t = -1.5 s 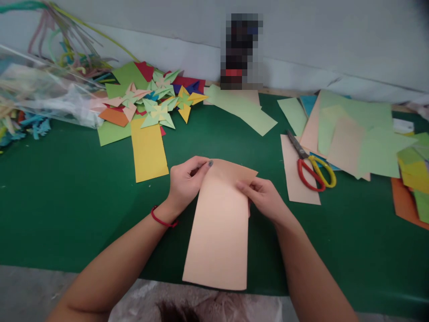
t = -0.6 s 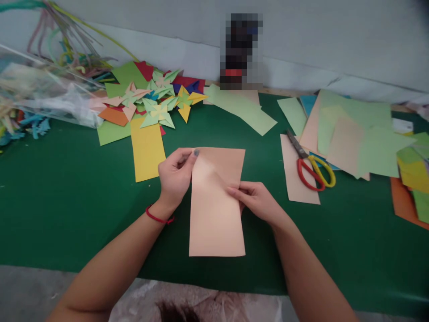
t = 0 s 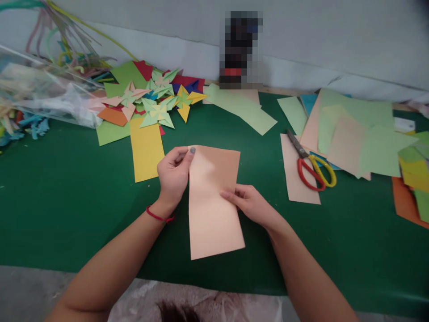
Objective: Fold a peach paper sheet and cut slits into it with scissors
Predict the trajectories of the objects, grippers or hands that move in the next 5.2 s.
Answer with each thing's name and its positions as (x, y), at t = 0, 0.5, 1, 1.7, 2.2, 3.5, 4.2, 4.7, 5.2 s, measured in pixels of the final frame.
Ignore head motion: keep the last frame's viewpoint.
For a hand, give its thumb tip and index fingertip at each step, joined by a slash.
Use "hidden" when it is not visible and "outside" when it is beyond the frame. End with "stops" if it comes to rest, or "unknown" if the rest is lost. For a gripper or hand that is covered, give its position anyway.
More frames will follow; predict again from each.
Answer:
peach paper sheets: (214, 201) (215, 190) (225, 208) (217, 204) (210, 190) (210, 177) (210, 179) (219, 220) (219, 220)
left hand: (196, 150)/(196, 154) (191, 147)/(190, 152) (211, 161)/(211, 164) (199, 153)/(199, 155) (188, 146)/(189, 150) (178, 139)/(178, 145) (179, 141)/(180, 148) (215, 163)/(215, 168) (216, 166)/(217, 170)
right hand: (224, 191)/(218, 196) (228, 187)/(220, 186) (228, 183)/(222, 184) (224, 197)/(218, 194) (226, 192)/(220, 193) (230, 181)/(237, 195) (231, 183)/(233, 196) (232, 183)/(228, 181) (233, 182)/(229, 181)

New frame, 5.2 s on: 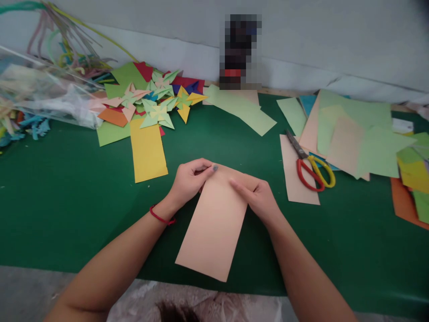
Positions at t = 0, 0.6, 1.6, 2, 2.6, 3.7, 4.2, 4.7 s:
right hand: (232, 183)/(228, 181) (232, 183)/(229, 183) (239, 176)/(234, 176) (238, 177)/(236, 180) (239, 177)/(244, 189) (235, 178)/(246, 192) (245, 173)/(244, 188) (242, 174)/(253, 192)

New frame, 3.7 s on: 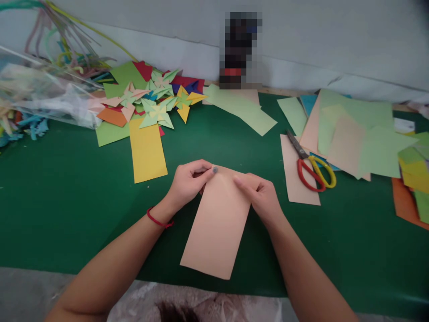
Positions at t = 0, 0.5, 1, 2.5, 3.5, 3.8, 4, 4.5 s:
peach paper sheets: (220, 221) (220, 219) (217, 220) (223, 218) (226, 228) (226, 228) (227, 225) (224, 225)
left hand: (216, 170)/(217, 174) (218, 172)/(219, 175) (217, 171)/(217, 174) (215, 170)/(213, 176) (216, 171)/(216, 176) (217, 171)/(216, 176) (220, 177)/(212, 183) (222, 182)/(211, 188)
right hand: (235, 178)/(246, 193) (245, 173)/(245, 189) (242, 174)/(253, 193) (244, 175)/(237, 181) (235, 185)/(228, 183) (236, 185)/(228, 183) (235, 185)/(230, 190) (235, 186)/(230, 188)

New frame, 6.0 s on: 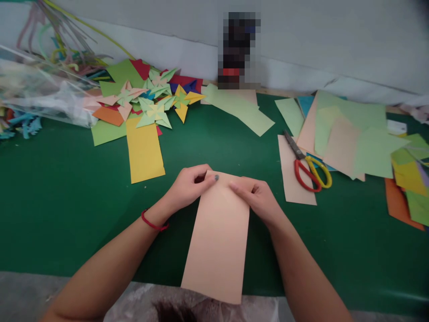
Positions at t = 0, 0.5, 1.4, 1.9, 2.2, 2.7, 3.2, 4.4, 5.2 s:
peach paper sheets: (220, 233) (219, 223) (222, 216) (227, 211) (227, 206) (226, 197) (224, 191) (232, 173) (234, 169)
left hand: (216, 176)/(204, 186) (215, 175)/(207, 185) (221, 179)/(209, 190) (214, 169)/(203, 183) (216, 172)/(207, 186) (213, 168)/(207, 182) (213, 166)/(205, 183) (216, 172)/(210, 187) (215, 170)/(206, 185)
right hand: (232, 185)/(233, 193) (238, 178)/(234, 187) (247, 174)/(237, 174) (240, 178)/(234, 182) (243, 176)/(239, 181) (240, 178)/(239, 189) (239, 180)/(239, 192) (245, 174)/(240, 180) (241, 177)/(236, 179)

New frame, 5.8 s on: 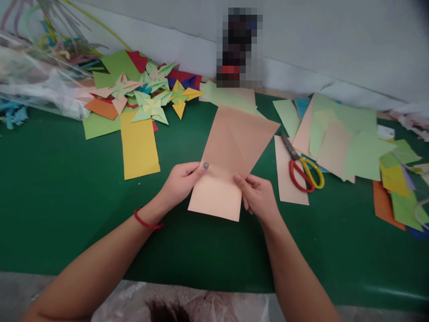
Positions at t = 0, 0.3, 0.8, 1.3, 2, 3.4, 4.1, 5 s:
peach paper sheets: (228, 163) (246, 159) (233, 182) (229, 179) (228, 186) (224, 205) (225, 199) (224, 197)
left hand: (209, 165)/(200, 181) (204, 173)/(207, 178) (204, 168)/(211, 145) (213, 173)/(216, 168) (214, 174)/(217, 171) (216, 183)/(219, 188) (215, 180)/(213, 190) (214, 181)/(215, 188)
right hand: (235, 176)/(237, 191) (242, 178)/(238, 182) (251, 173)/(250, 173) (244, 175)/(251, 157) (241, 177)/(237, 170) (245, 185)/(245, 194) (236, 188)/(238, 190) (242, 178)/(239, 175)

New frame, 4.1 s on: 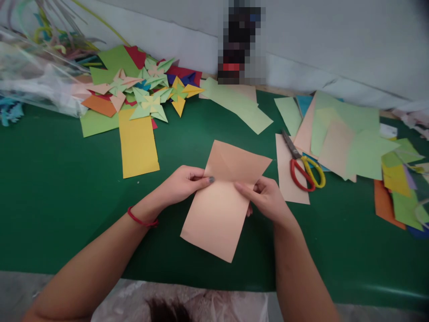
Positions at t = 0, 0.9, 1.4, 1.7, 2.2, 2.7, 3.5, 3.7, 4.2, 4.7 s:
peach paper sheets: (225, 199) (224, 196) (224, 198) (223, 198) (224, 204) (221, 207) (217, 206) (217, 214) (216, 215) (216, 211)
left hand: (215, 179)/(213, 189) (214, 180)/(215, 187) (214, 182)/(207, 193) (215, 180)/(215, 188) (217, 184)/(213, 194) (221, 182)/(221, 176) (211, 167)/(208, 178) (211, 167)/(208, 176) (207, 162)/(205, 172) (204, 162)/(206, 170)
right hand: (236, 187)/(238, 189) (243, 177)/(239, 174) (241, 177)/(239, 173) (246, 177)/(243, 183) (244, 180)/(243, 184) (236, 184)/(236, 190) (233, 186)/(234, 192) (231, 190)/(230, 192) (230, 191)/(226, 188) (240, 176)/(230, 177)

